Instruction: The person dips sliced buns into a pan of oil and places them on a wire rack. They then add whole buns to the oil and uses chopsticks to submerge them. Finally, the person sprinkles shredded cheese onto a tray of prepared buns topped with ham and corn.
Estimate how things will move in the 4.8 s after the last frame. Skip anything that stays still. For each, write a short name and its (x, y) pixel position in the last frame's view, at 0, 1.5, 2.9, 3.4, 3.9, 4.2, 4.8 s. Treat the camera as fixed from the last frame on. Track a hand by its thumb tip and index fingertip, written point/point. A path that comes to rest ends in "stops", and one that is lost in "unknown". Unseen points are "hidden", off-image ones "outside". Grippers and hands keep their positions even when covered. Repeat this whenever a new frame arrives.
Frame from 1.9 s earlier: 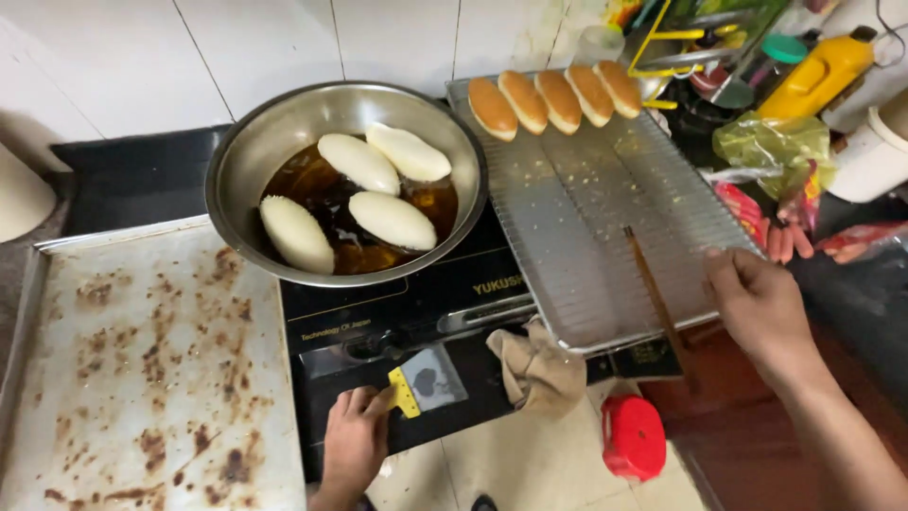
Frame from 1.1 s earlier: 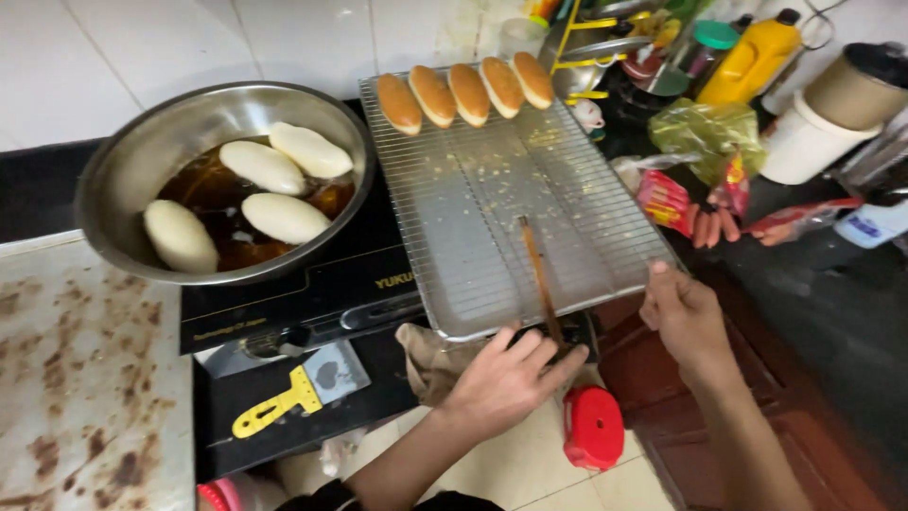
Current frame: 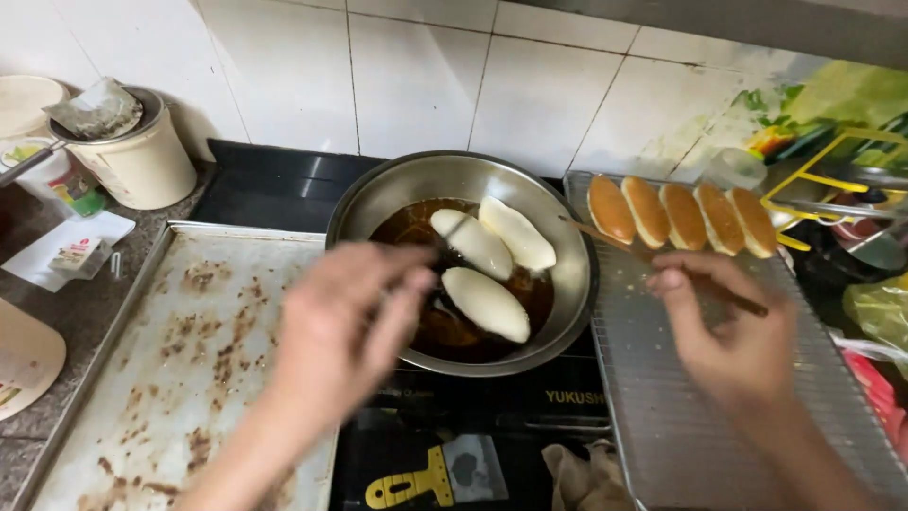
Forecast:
wooden chopstick: hidden (425, 217) (546, 181) (545, 184) (540, 182) (532, 176) (523, 165)
wooden chopstick: (663, 265) (561, 218) (579, 236) (579, 235) (578, 235) (572, 240) (602, 232)
left hand: (419, 273)/(434, 256) (428, 209)/(432, 207) (587, 131)/(555, 146) (590, 128)/(560, 141) (587, 122)/(560, 137) (568, 127)/(539, 144) (551, 123)/(527, 140)
right hand: (665, 273)/(660, 264) (572, 218)/(560, 215) (593, 240)/(580, 234) (594, 239)/(580, 233) (592, 240)/(580, 233) (586, 246)/(572, 238) (616, 236)/(606, 230)

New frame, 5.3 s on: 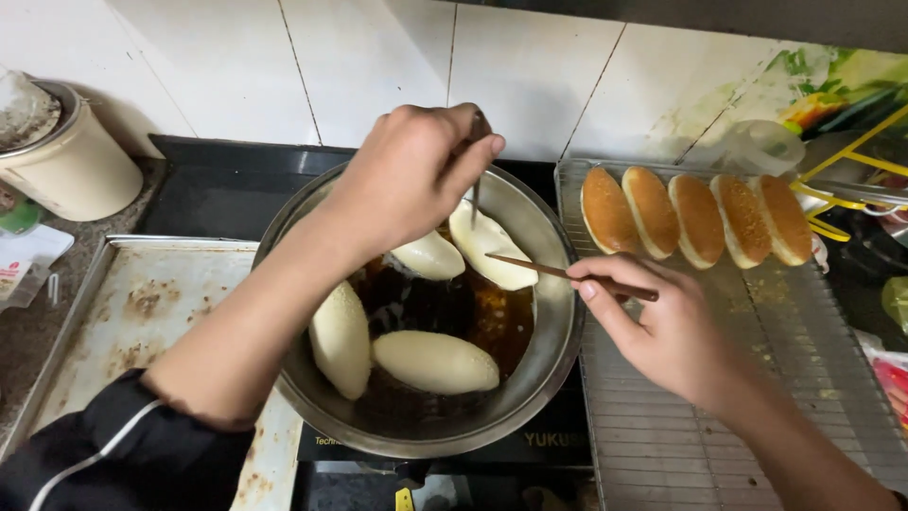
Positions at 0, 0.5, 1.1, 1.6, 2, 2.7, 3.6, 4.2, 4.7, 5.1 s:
wooden chopstick: (477, 177) (505, 197) (497, 179) (478, 180) (345, 187) (240, 283) (243, 277) (235, 264) (261, 280) (261, 274)
wooden chopstick: (572, 275) (571, 275) (573, 271) (568, 267) (529, 279) (427, 298) (421, 296) (421, 296) (431, 289) (515, 286)
plump oval white dough bun: (340, 338) (340, 338) (340, 338) (340, 338) (340, 338) (312, 322) (309, 320) (297, 324) (298, 322) (338, 310)
left hand: (500, 144)/(467, 173) (535, 154)/(495, 172) (529, 124)/(505, 163) (498, 139)/(472, 162) (358, 156)/(314, 215) (243, 246)/(215, 304) (250, 238)/(205, 292) (234, 220)/(214, 285) (265, 238)/(222, 295) (264, 249)/(250, 296)
right hand: (584, 288)/(572, 278) (585, 288)/(571, 278) (584, 285)/(572, 271) (582, 277)/(569, 268) (547, 289)/(530, 275) (439, 307)/(425, 294) (430, 303)/(418, 290) (429, 302)/(418, 292) (442, 294)/(430, 283) (535, 291)/(515, 276)

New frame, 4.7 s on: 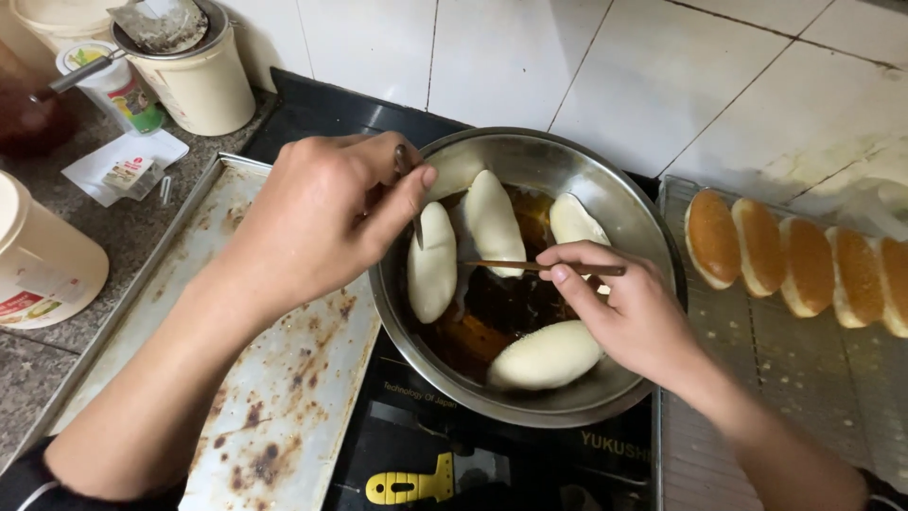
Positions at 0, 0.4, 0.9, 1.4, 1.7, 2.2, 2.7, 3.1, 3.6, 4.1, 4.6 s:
wooden chopstick: (414, 213) (432, 205) (619, 323) (712, 364) (709, 354) (681, 301) (570, 271) (566, 288) (574, 287) (497, 196) (431, 194)
wooden chopstick: (542, 265) (629, 282) (696, 333) (710, 330) (712, 333) (715, 326) (746, 338) (692, 346) (700, 342) (719, 313) (664, 280)
plump oval white dough bun: (431, 263) (475, 263) stops
long oval white dough bun: (546, 356) (546, 356) (589, 357) (594, 359) (597, 359) (602, 361) (566, 345) (549, 336) (562, 333) (542, 333) (536, 327)
left hand: (428, 175)/(376, 218) (447, 181)/(413, 224) (668, 343)/(609, 361) (730, 388)/(670, 378) (731, 380)/(674, 365) (722, 333)/(684, 341) (597, 263)/(555, 288) (590, 288)/(560, 294) (593, 280)/(544, 298) (504, 173)/(489, 202) (443, 173)/(410, 207)
right hand: (556, 272)/(540, 259) (653, 291)/(629, 273) (711, 336)/(682, 329) (704, 329)/(676, 332) (703, 333)/(676, 330) (715, 329)/(686, 321) (772, 327)/(743, 328) (711, 337)/(688, 359) (721, 330)/(700, 353) (745, 308)/(713, 322) (683, 290)/(661, 271)

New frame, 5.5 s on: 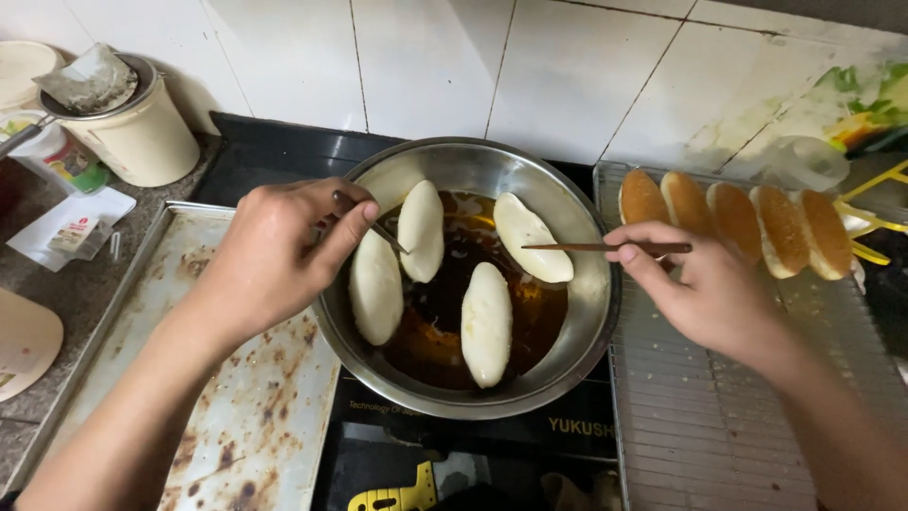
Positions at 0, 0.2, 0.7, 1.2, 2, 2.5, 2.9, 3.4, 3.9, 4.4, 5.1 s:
wooden chopstick: (372, 224) (373, 220) (326, 195) (304, 227) (308, 238) (334, 246) (350, 247) (323, 120) (360, 226) (601, 412) outside
wooden chopstick: (606, 247) (604, 248) (575, 231) (548, 243) (519, 232) (547, 237) (559, 246) (638, 204) (582, 265) (854, 499) outside
slim oval white dough bun: (420, 231) (422, 232) (423, 234) (423, 234) (423, 234) (415, 233) (421, 231) (442, 237) stops
left hand: (379, 214)/(366, 228) (380, 212)/(363, 231) (339, 193)/(344, 202) (317, 221)/(322, 221) (327, 242)/(334, 235) (345, 254)/(347, 259) (351, 256)/(353, 254) (255, 205)/(287, 199) (346, 275)/(351, 249) outside/(612, 473) outside
right hand: (623, 254)/(604, 245) (621, 256)/(602, 248) (597, 238)/(579, 223) (572, 250)/(554, 234) (546, 235)/(533, 224) (574, 242)/(555, 230) (581, 255)/(563, 239) (665, 216)/(652, 194) (606, 287)/(590, 265) outside/(809, 477) outside

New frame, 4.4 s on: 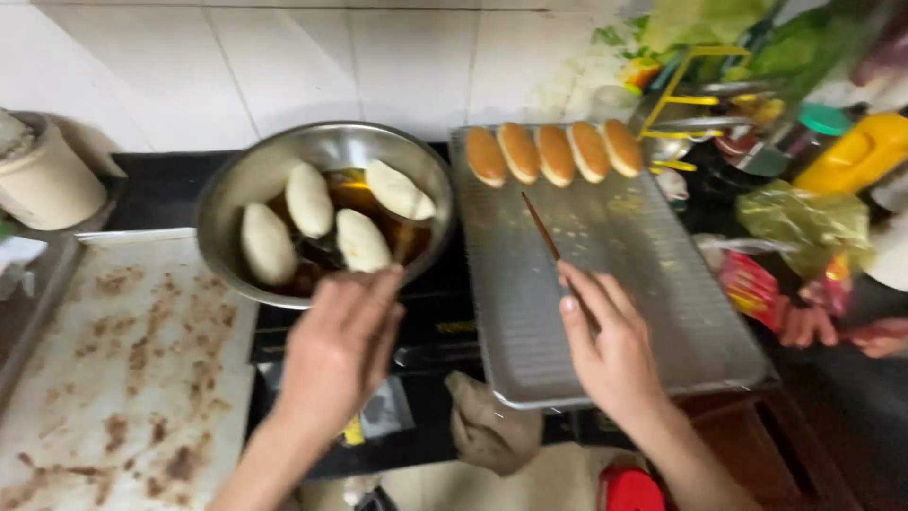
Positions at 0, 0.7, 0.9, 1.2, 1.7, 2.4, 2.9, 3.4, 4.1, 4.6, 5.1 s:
wooden chopstick: (386, 235) (609, 350) (609, 361) (607, 376) hidden hidden hidden hidden hidden hidden hidden
wooden chopstick: (549, 246) (601, 342) (598, 357) (601, 366) hidden hidden hidden hidden hidden hidden hidden
left hand: (397, 311)/(396, 268) (583, 433)/(596, 400) (568, 439)/(593, 402) (547, 480)/(541, 430) outside unknown
right hand: (570, 301)/(560, 267) (598, 423)/(589, 374) (596, 430)/(600, 378) (686, 437)/(682, 433) outside unknown

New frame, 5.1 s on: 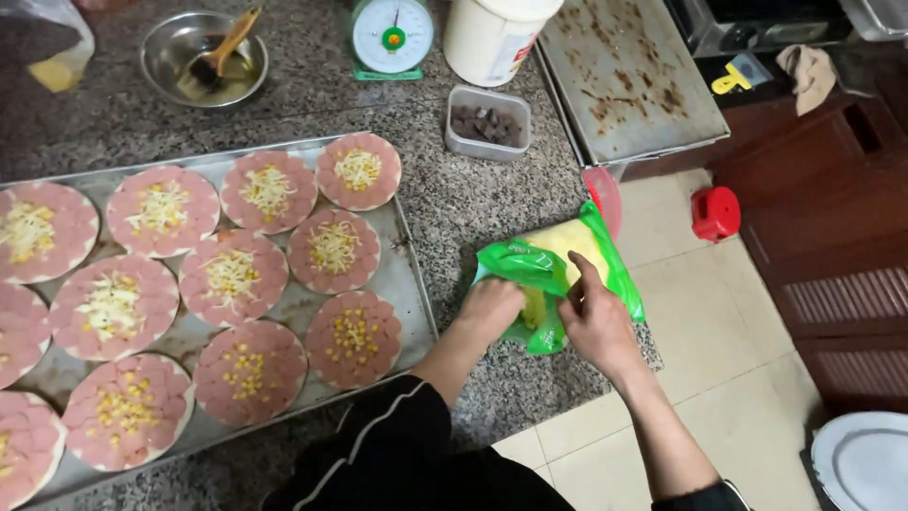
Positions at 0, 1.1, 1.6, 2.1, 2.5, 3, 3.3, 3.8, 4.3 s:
pinch of shredded cheese: hidden hidden hidden hidden (479, 292) (205, 360) (30, 433) (33, 424) outside
left hand: (508, 300)/(510, 309) (501, 289)/(506, 285) (486, 301)/(486, 303) (503, 281)/(508, 268) (476, 289)/(467, 276) (213, 355)/(205, 333) (4, 422)/(2, 414) outside outside
right hand: (563, 304)/(570, 256) (545, 294)/(524, 298) (542, 299)/(514, 288) (539, 288)/(516, 277) (516, 274)/(505, 262) (190, 331)/(193, 342) (8, 405)/(49, 385) (49, 405)/(51, 392) (19, 411)/(21, 399)

